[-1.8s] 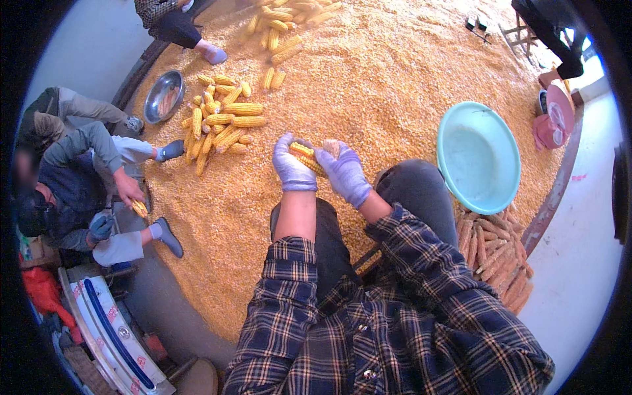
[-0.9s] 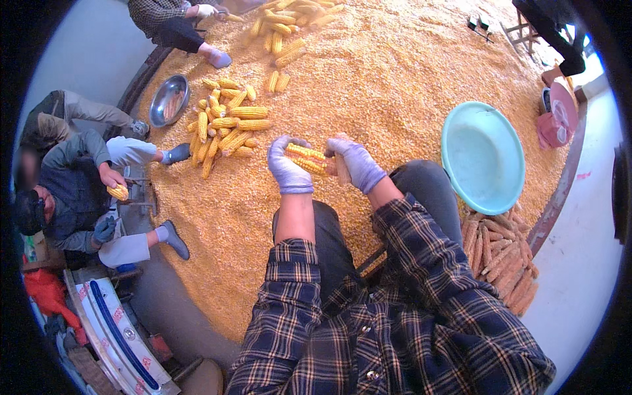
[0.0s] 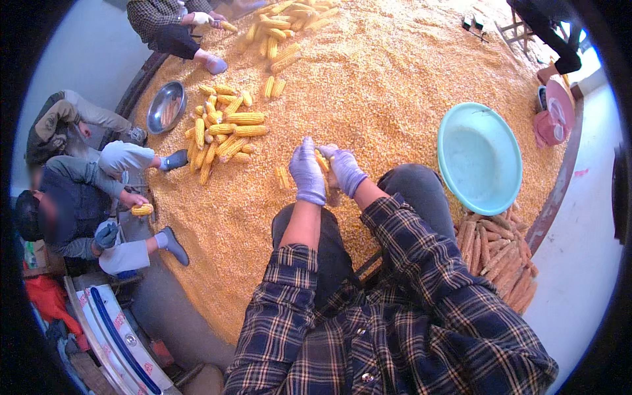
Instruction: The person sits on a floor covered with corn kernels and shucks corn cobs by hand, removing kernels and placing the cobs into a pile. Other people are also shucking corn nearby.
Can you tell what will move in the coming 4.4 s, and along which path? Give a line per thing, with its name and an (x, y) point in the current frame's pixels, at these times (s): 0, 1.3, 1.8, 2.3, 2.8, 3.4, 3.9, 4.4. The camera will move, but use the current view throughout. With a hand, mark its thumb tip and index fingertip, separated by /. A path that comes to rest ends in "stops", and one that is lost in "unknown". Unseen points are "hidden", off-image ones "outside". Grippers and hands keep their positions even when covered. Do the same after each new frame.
long corn ear with reddish core: (321, 164) (316, 169) (342, 162) (352, 177) (352, 170) (353, 167) (352, 171) (356, 159)
pale bare corn cob: (333, 172) (335, 171) (367, 143) (380, 143) (364, 134) (363, 136) (361, 141) (375, 144)
left hand: (302, 139)/(312, 147) (289, 148)/(305, 157) (348, 168)/(346, 165) (335, 183)/(370, 193) (367, 187)/(361, 189) (366, 186)/(342, 174) (365, 182)/(361, 187) (366, 175)/(362, 167)
right hand: (318, 164)/(317, 157) (318, 158)/(319, 155) (354, 129)/(354, 125) (386, 125)/(363, 128) (347, 135)/(345, 135) (346, 138)/(348, 133) (345, 142)/(346, 138) (371, 125)/(353, 121)

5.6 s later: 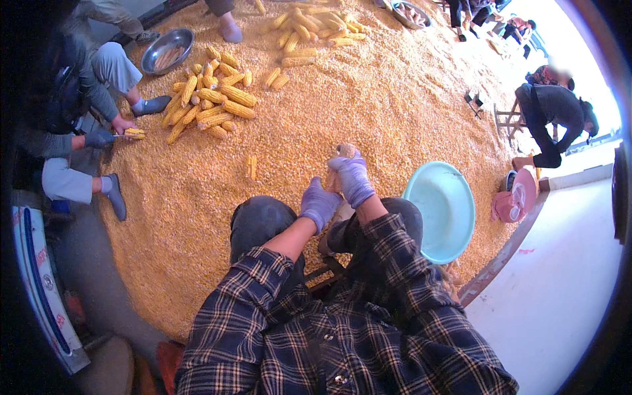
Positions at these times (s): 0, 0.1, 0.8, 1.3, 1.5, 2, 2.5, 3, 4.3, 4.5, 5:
long corn ear with reddish core: (333, 184) (331, 184) (341, 173) (338, 183) (337, 184) (336, 174) (328, 169) (306, 170) (307, 187) (303, 181) (299, 183)
pale bare corn cob: (347, 156) (344, 155) (362, 162) (357, 160) (353, 153) (354, 164) (347, 167) (331, 175) (328, 172) (332, 181) (323, 181)
left hand: (335, 196)/(319, 179) (342, 197)/(328, 186) (336, 186)/(348, 192) (344, 198)/(347, 204) (352, 203)/(342, 198) (348, 186)/(349, 183) (322, 151)/(338, 150) (285, 136)/(294, 152) (296, 146)/(296, 156) (279, 137)/(285, 152) (270, 139)/(280, 153)
right hand: (331, 160)/(339, 150) (330, 162)/(335, 150) (368, 140)/(343, 138) (350, 147)/(347, 144) (339, 154)/(340, 150) (350, 149)/(337, 147) (337, 158)/(331, 155) (314, 180)/(319, 170) (319, 158)/(318, 161) (324, 164)/(324, 167) (318, 161)/(317, 167)

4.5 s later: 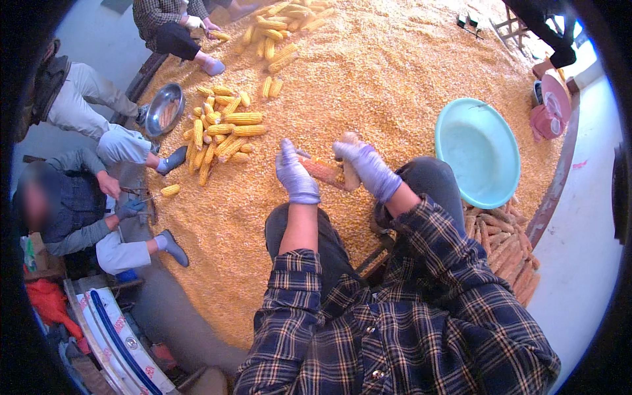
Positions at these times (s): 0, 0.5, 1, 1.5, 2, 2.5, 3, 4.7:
pale bare corn cob: (350, 163) (344, 165) (347, 157) (344, 165) (350, 163) (339, 177) (339, 159) (362, 171)
left hand: (282, 142)/(295, 153) (276, 147)/(291, 156) (288, 142)/(299, 153) (276, 149)/(290, 158) (281, 141)/(295, 154) (268, 146)/(287, 154) (284, 144)/(301, 158) (289, 142)/(309, 140)
right hand: (334, 150)/(337, 152) (331, 148)/(334, 154) (338, 140)/(336, 147) (333, 148)/(330, 153) (342, 144)/(339, 154) (324, 171)/(325, 178) (335, 166)/(339, 158) (353, 184)/(356, 177)

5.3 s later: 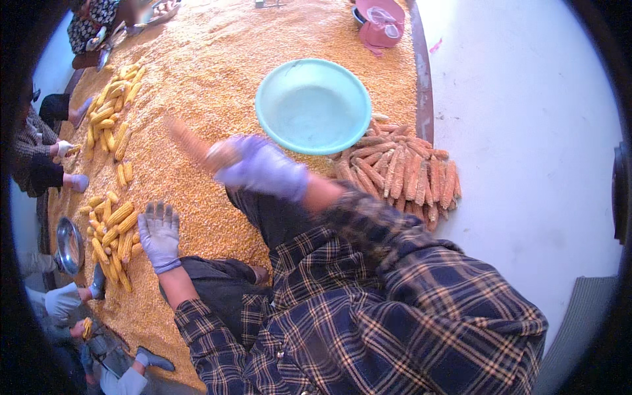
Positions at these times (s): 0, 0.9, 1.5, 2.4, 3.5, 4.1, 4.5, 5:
long corn ear with reddish core: (192, 142) (375, 164) hidden hidden (370, 168) stops
pale bare corn cob: (221, 156) (397, 164) (305, 97) (134, 198) (150, 199) (170, 190) (158, 181) (155, 193)
short yellow corn ear: hidden hidden (162, 243) (175, 243) (174, 224) (198, 216) (172, 214) (182, 218)
left hand: (141, 218)/(150, 206) (156, 210)/(165, 205) (130, 262)/(135, 258) (170, 244)/(173, 244) (175, 233)/(185, 225) (203, 209)/(198, 208) (168, 217)/(177, 211) (193, 216)/(192, 215)
right hand: (220, 171)/(221, 172) (391, 172)/(395, 162) (290, 105)/(293, 98) (130, 213)/(141, 200) (143, 212)/(143, 215) (171, 209)/(175, 201) (145, 183)/(142, 191) (154, 214)/(153, 210)

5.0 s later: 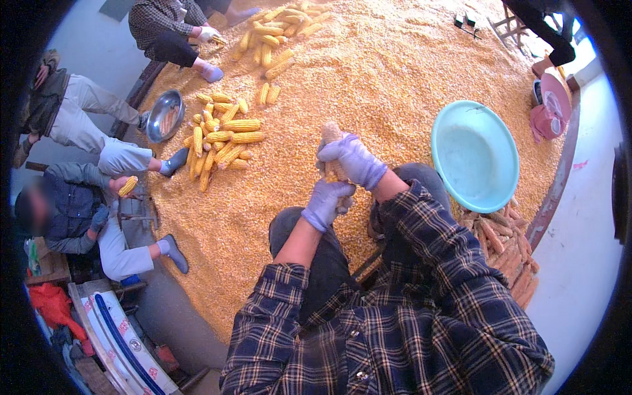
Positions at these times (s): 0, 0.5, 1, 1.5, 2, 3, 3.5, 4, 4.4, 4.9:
pale bare corn cob: (334, 144) (343, 139) (333, 140) (348, 138) (327, 147) (322, 146) (330, 148) (318, 146) (335, 135) (322, 142)
short yellow corn ear: (334, 178) (329, 172) (330, 174) (332, 172) (327, 177) (329, 182) (317, 178) (326, 181) (332, 169) (331, 184)
left hand: (354, 185)/(349, 182) (325, 175)/(339, 171) (347, 179)/(342, 177) (330, 174)/(345, 173) (343, 185)/(340, 180) (346, 188)/(344, 187) (317, 176)/(336, 178) (345, 186)/(342, 187) (350, 184)/(347, 182) (349, 190)/(343, 193)
right hand: (322, 161)/(319, 156) (332, 135)/(319, 137) (320, 153)/(320, 148) (336, 135)/(324, 137) (316, 161)/(315, 160) (314, 160)/(314, 161) (316, 146)/(305, 148) (306, 158)/(309, 158) (318, 144)/(313, 145) (309, 156)/(309, 155)

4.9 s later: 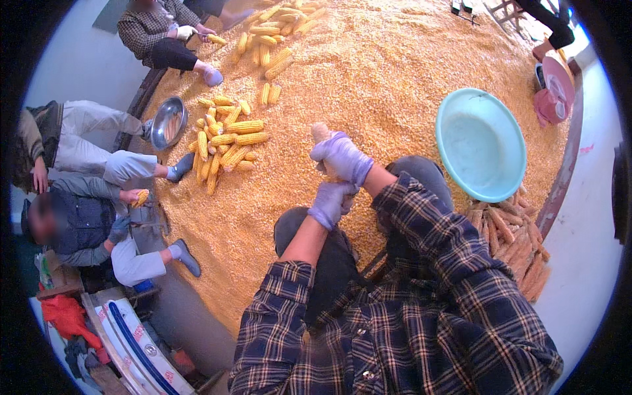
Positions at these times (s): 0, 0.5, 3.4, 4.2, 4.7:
pale bare corn cob: (324, 140) (330, 149) (316, 144) (342, 165) (353, 155)
short yellow corn ear: (336, 181) (324, 173) hidden (317, 156) (330, 167)
left hand: (355, 186)/(349, 190) (335, 184)/(336, 187) (345, 186)/(338, 183) (300, 158)/(327, 152) (309, 155)/(316, 166)
right hand: (311, 155)/(311, 154) (315, 155)/(310, 157) (308, 155)/(309, 150) (327, 181)/(329, 174) (338, 150)/(339, 149)

